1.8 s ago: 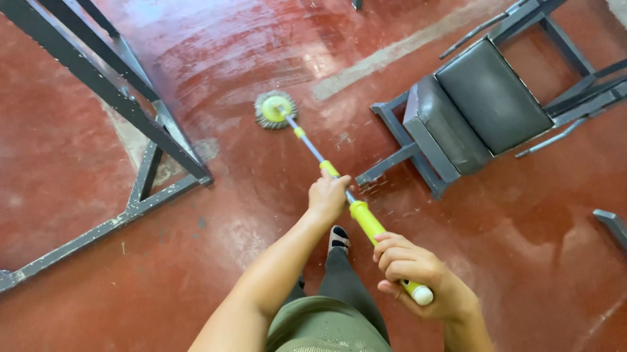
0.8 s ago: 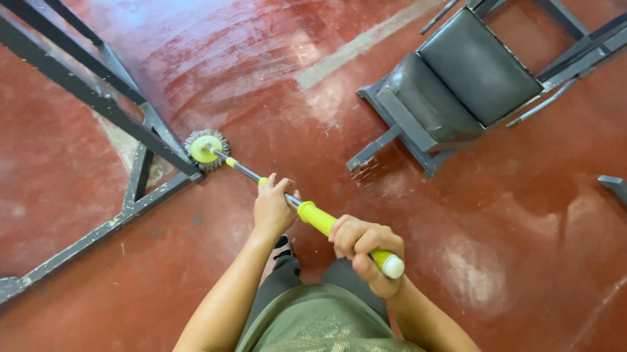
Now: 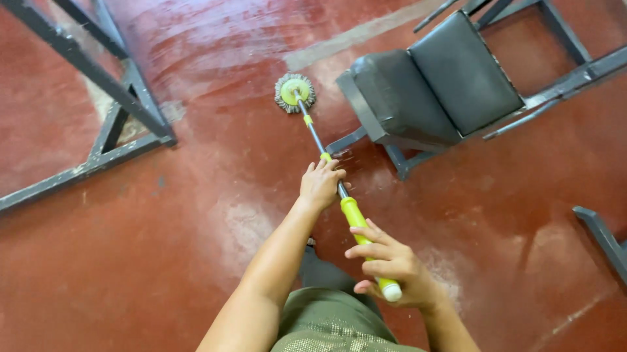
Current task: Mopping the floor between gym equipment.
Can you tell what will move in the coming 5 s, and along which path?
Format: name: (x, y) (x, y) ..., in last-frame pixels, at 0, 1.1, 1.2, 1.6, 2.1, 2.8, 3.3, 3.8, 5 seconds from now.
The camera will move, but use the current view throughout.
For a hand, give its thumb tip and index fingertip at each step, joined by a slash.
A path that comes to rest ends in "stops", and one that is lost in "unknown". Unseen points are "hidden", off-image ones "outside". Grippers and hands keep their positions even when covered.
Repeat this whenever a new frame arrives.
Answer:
yellow-green spin mop: (326, 158) (281, 185) (306, 179) (341, 161) (247, 207) (258, 212) (325, 191) (225, 207) (394, 194)
left hand: (348, 186)/(339, 181) (313, 191)/(309, 189) (334, 188)/(331, 185) (357, 181)/(361, 175) (282, 213)/(275, 208) (292, 213)/(286, 208) (350, 200)/(346, 198) (258, 210)/(256, 202) (386, 200)/(388, 204)
right hand: (351, 290)/(370, 281) (357, 281)/(366, 284) (383, 281)/(392, 285) (389, 270)/(410, 267) (318, 321)/(318, 305) (342, 320)/(342, 317) (417, 301)/(430, 297) (307, 302)/(310, 290) (481, 318)/(492, 314)

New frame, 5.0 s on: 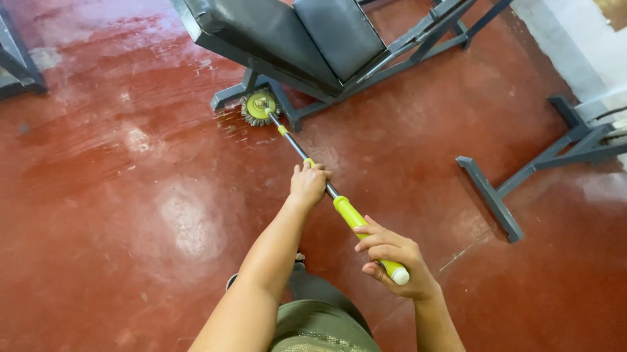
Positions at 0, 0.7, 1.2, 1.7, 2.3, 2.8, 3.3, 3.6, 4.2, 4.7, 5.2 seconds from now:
yellow-green spin mop: (310, 163) (184, 216) (168, 226) (316, 186) (249, 214) (97, 230) (215, 223) (287, 207) (211, 211) (129, 219) (245, 201)
left hand: (321, 180)/(323, 185) (218, 222)/(220, 218) (208, 234)/(215, 221) (346, 206)/(348, 201) (289, 217)/(289, 215) (139, 226)/(150, 215) (272, 224)/(273, 218) (326, 221)/(327, 216) (260, 212)/(264, 207) (168, 224)/(179, 211) (286, 220)/(290, 212)
right hand: (359, 270)/(371, 266) (258, 328)/(266, 313) (238, 308)/(253, 303) (449, 310)/(455, 297) (391, 275)/(394, 268) (156, 296)/(170, 291) (321, 307)/(322, 313) (403, 326)/(403, 317) (308, 277)/(313, 269) (166, 293)/(184, 284) (318, 298)/(329, 296)

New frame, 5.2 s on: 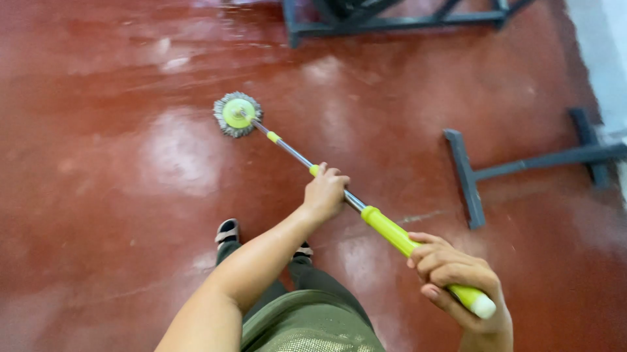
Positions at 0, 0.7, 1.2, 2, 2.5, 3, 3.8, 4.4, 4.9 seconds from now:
yellow-green spin mop: (316, 171) (362, 166) (198, 171) (390, 171) (328, 178) (194, 195) (427, 196) (329, 179) (348, 210)
left hand: (337, 197)/(344, 190) (361, 184)/(363, 189) (209, 191)/(216, 179) (418, 190)/(420, 190) (360, 181)/(351, 182) (213, 203)/(213, 193) (462, 208)/(458, 207) (332, 186)/(325, 183) (350, 219)/(357, 208)
right hand: (420, 294)/(433, 294) (442, 296)/(448, 292) (286, 219)/(291, 220) outside/(593, 276) (548, 197)/(544, 201) (299, 217)/(302, 224) unknown

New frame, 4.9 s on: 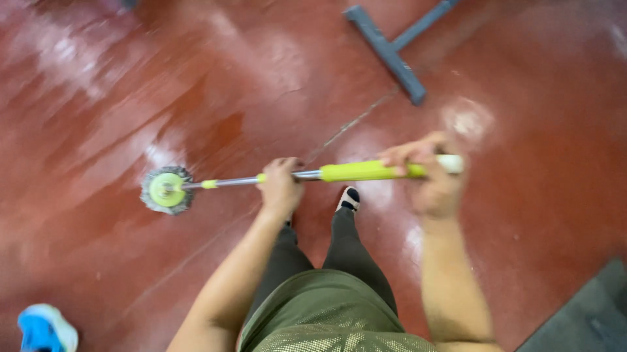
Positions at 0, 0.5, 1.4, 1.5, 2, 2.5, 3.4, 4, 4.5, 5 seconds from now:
yellow-green spin mop: (262, 179) (435, 172) (332, 160) (338, 153) (416, 71) (341, 55) (476, 23) (522, 5) (473, 42) (426, 82)
left hand: (298, 182)/(301, 168) (457, 198)/(481, 185) (344, 173)/(354, 169) (350, 168)/(361, 164) (405, 115)/(417, 113) (346, 98)/(354, 91) (467, 65)/(473, 63) (495, 53)/(500, 54) (470, 80)/(474, 79) (420, 124)/(422, 114)
right hand: (420, 157)/(423, 164) outside (500, 219)/(485, 229) (509, 219)/(496, 228) (512, 167)/(493, 177) (452, 90)/(446, 100) (622, 76)/(613, 84) (586, 91)/(594, 91) outside outside/(609, 114)

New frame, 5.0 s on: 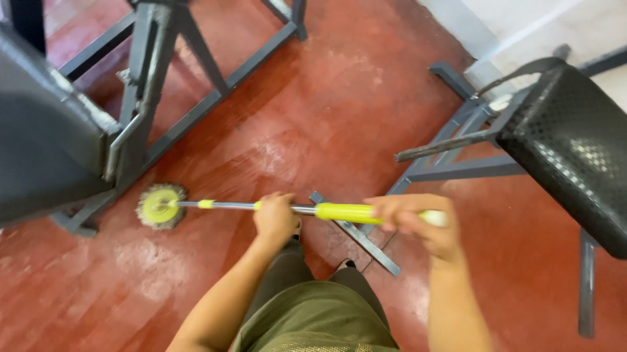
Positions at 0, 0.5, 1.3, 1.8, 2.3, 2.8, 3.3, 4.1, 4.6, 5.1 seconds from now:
yellow-green spin mop: (260, 206) (370, 132) (303, 207) (253, 206) (369, 179) (395, 254) (377, 235) (337, 203) (340, 258) (339, 266)
left hand: (294, 217)/(294, 206) (369, 149)/(375, 152) (324, 217)/(326, 213) (271, 211)/(275, 202) (358, 189)/(362, 189) (374, 261)/(372, 258) (363, 248)/(356, 236) (331, 214)/(326, 203) (334, 241)/(337, 231) (338, 234)/(346, 234)
right hand: (405, 217)/(406, 234) (448, 259)/(441, 264) (474, 286)/(467, 283) (389, 263)/(387, 268) (421, 311)/(422, 313) outside outside outside outside outside

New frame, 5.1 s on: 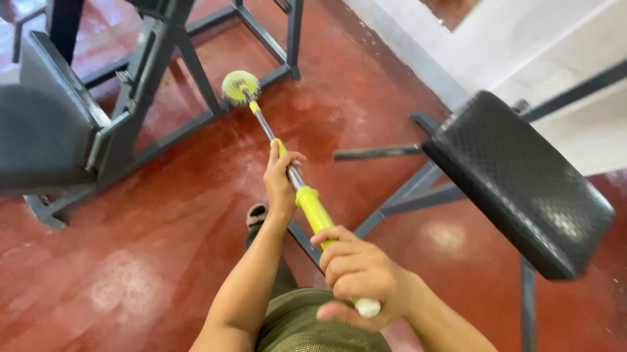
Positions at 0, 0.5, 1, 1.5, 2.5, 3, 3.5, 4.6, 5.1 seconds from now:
yellow-green spin mop: (279, 148) (261, 153) (218, 109) (231, 135) (270, 140) (231, 109) (216, 123) (215, 175) (255, 182)
left hand: (297, 165)/(304, 165) (299, 207)/(298, 168) (263, 228)/(250, 200) (252, 220)/(245, 203) (252, 226)/(247, 211) (260, 218)/(254, 204) (283, 170)/(257, 137) (258, 164)/(251, 157) (290, 182)/(291, 177)
right hand: (316, 309)/(345, 301) (300, 226)/(315, 228) (241, 178)/(257, 175) (277, 215)/(293, 210) (319, 229)/(322, 224) (243, 204)/(246, 197) (255, 253)/(274, 245) outside outside/(371, 336)

